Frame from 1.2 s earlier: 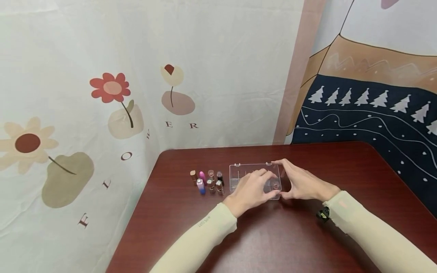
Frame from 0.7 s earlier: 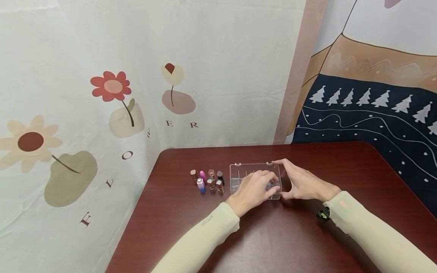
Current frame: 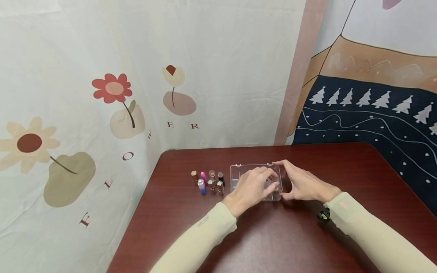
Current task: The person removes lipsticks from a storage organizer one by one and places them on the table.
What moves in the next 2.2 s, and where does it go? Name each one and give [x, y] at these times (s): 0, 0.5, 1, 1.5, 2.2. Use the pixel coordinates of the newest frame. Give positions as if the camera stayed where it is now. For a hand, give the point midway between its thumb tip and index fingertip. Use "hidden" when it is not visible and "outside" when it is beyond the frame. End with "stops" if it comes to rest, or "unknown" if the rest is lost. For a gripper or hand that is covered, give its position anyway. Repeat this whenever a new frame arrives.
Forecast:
brown lipstick with a metallic gold cap: [277, 187] [266, 184] [241, 184] [213, 182] [195, 185]
left hand: [271, 181] [260, 174] [232, 172] [204, 174] [187, 178]

